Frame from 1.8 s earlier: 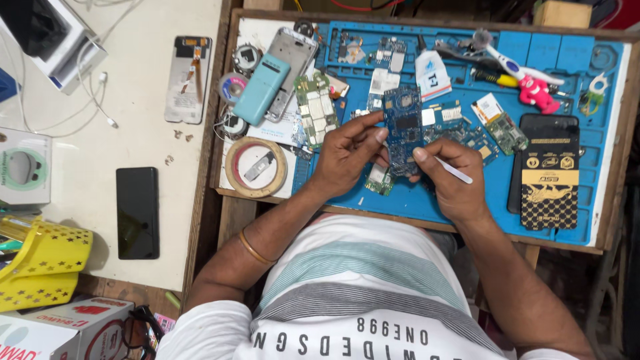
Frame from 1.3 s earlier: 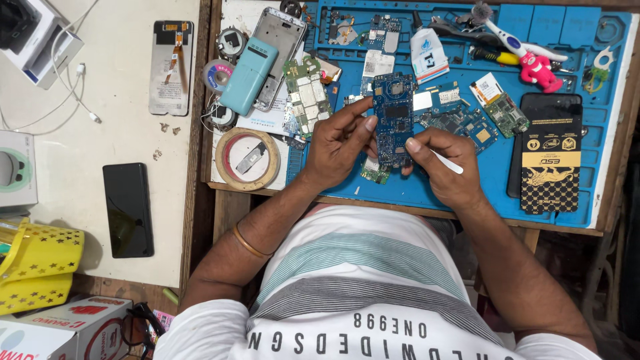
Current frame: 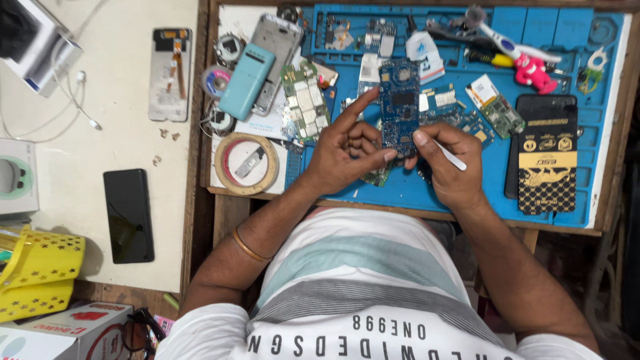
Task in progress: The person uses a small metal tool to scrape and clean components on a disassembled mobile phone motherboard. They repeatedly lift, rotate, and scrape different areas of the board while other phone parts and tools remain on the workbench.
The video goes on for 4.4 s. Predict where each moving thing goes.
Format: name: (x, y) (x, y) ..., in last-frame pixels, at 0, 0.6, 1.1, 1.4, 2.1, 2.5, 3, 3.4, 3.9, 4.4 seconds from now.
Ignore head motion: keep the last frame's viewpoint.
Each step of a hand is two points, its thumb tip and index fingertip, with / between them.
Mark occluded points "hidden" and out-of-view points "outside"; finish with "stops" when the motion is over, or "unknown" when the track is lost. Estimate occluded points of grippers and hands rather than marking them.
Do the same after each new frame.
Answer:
left hand: (387, 154)/(375, 94) (388, 146)/(394, 133) (388, 145)/(393, 135) stops

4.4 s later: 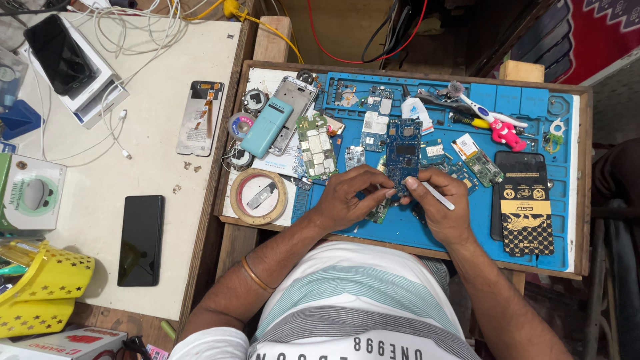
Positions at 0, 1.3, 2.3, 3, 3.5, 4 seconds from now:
blue phone motherboard: (403, 157) (396, 156) (394, 154) (393, 153) (393, 153) (365, 133)
left hand: (391, 195)/(391, 187) (389, 195)/(389, 182) (385, 187)/(390, 173) (383, 187)/(387, 175) (384, 191)/(387, 178) (366, 170)/(364, 150)
right hand: (411, 182)/(404, 183) (408, 185)/(405, 190) (403, 194)/(405, 181) (397, 196)/(403, 181) (396, 199)/(404, 185) (418, 190)/(413, 170)

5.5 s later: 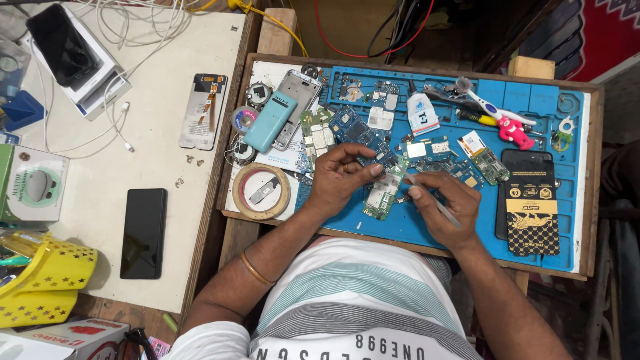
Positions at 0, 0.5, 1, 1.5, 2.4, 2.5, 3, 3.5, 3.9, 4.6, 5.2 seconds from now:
blue phone motherboard: (361, 138) (360, 144) (354, 139) (391, 165) (413, 159) (413, 160) (412, 164) (383, 187) (385, 179) (391, 173) (391, 173)
flat metal tweezers: (432, 199) (430, 206) (449, 204) (434, 210) (452, 203) (452, 204) (448, 203) (427, 209) (430, 204) (439, 202) (438, 202)
left hand: (376, 169)/(373, 154) (376, 175)/(375, 156) (372, 170)/(358, 134) (388, 201)/(362, 133) (391, 199)/(395, 187) (390, 200)/(395, 188) (391, 202)/(394, 195) (362, 160)/(364, 150) (363, 154)/(365, 150) stops
right hand: (411, 187)/(413, 176) (412, 190)/(412, 191) (434, 186)/(429, 176) (407, 192)/(410, 183) (418, 186)/(421, 188) (417, 186)/(421, 187) (415, 185)/(417, 188) (395, 201)/(400, 203) (398, 193)/(400, 194) (405, 187)/(406, 189) (405, 187)/(406, 188)

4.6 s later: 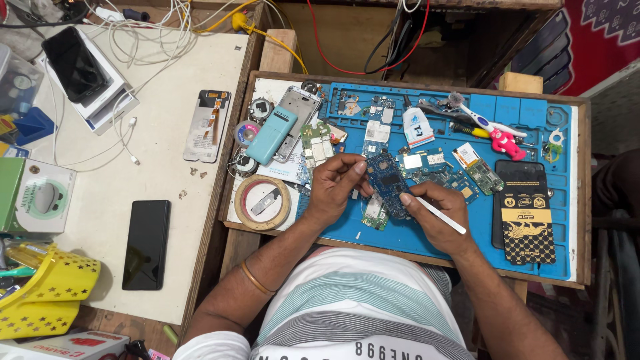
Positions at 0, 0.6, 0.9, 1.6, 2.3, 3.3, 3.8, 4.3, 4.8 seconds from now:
blue phone motherboard: (389, 185) (389, 185) (388, 185) (380, 202) (383, 196) (396, 176) (395, 175) (388, 185) (373, 174)
flat metal tweezers: (437, 213) (436, 213) (434, 211) (421, 222) (429, 219) (448, 210) (445, 209) (435, 209) (433, 195)
left hand: (360, 167)/(367, 164) (360, 164)/(366, 167) (358, 165)/(368, 166) (364, 170)/(368, 172) (359, 167)/(367, 169) (380, 187)/(380, 183) (379, 189)/(382, 177) (385, 211)/(386, 200) (372, 186)/(374, 152)
right hand: (404, 198)/(404, 201) (403, 199)/(404, 200) (401, 200)/(401, 203) (388, 219)/(397, 224) (392, 211)/(399, 216) (412, 193)/(407, 196) (412, 194)/(406, 194) (406, 197)/(400, 198) (414, 192)/(412, 167)

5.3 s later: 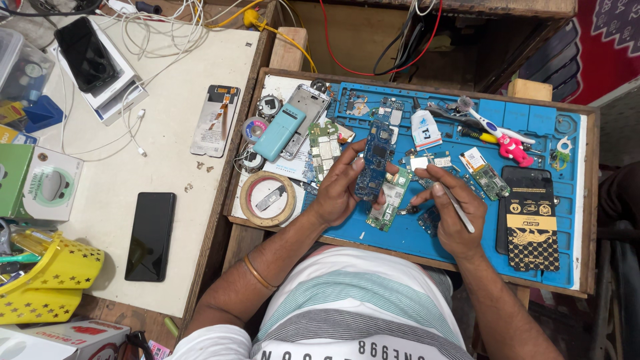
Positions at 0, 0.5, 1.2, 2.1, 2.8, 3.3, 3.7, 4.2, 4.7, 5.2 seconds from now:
blue phone motherboard: (375, 161) (376, 159) (389, 172) (395, 178) (381, 162) (383, 169) (388, 179) stops
flat metal tweezers: (453, 202) (462, 202) (443, 195) (448, 199) (431, 213) (437, 208) (425, 203) (420, 212) (428, 203) (432, 212)
left hand: (360, 160)/(376, 141) (357, 157)/(376, 140) (373, 170)/(390, 155) (383, 182)/(398, 162) (374, 172)/(389, 154) (359, 165)/(387, 178) (368, 171)/(393, 182) (371, 172)/(394, 177) (379, 180)/(398, 171) (385, 191)/(399, 167)
right hand: (436, 188)/(430, 168) (454, 192)/(430, 176) (431, 194)/(423, 180) (430, 194)/(429, 182) (413, 207)/(407, 200) (425, 205)/(425, 192) (416, 210)/(413, 188) (413, 218)/(405, 206) (421, 209)/(415, 191) (420, 210)/(412, 199)

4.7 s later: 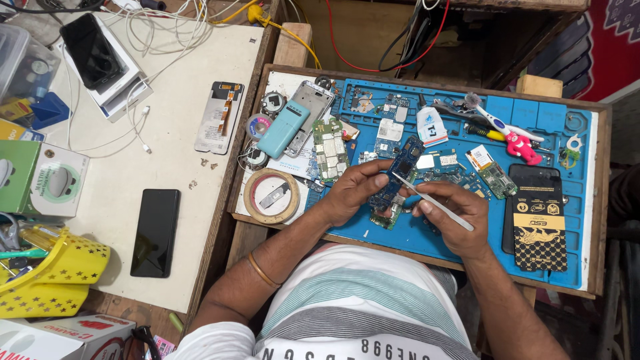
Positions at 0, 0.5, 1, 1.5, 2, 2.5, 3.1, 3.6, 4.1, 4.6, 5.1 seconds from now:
blue phone motherboard: (396, 174) (394, 173) (385, 167) (376, 159) (391, 168) (389, 167) (394, 173) (386, 161) (389, 167) stops
flat metal tweezers: (433, 201) (437, 210) (435, 208) (434, 205) (437, 199) (447, 198) (450, 193) (434, 206) (449, 202) (448, 201) (438, 202)
left hand: (383, 177)/(403, 168) (390, 189)/(404, 164) (389, 193)/(394, 155) (384, 182)/(386, 147) (383, 182)/(405, 162) (380, 179)/(404, 161) (383, 182)/(405, 181) (362, 162)/(390, 179) stops
right hand: (426, 207)/(420, 189) (426, 208)/(417, 197) (425, 206)/(417, 199) (423, 202)/(419, 199) (431, 197)/(428, 193) (436, 193)/(433, 188) (442, 189)/(440, 185) (424, 202)/(427, 197) (438, 197)/(438, 189) (438, 198)/(439, 190) (431, 201)/(430, 193)

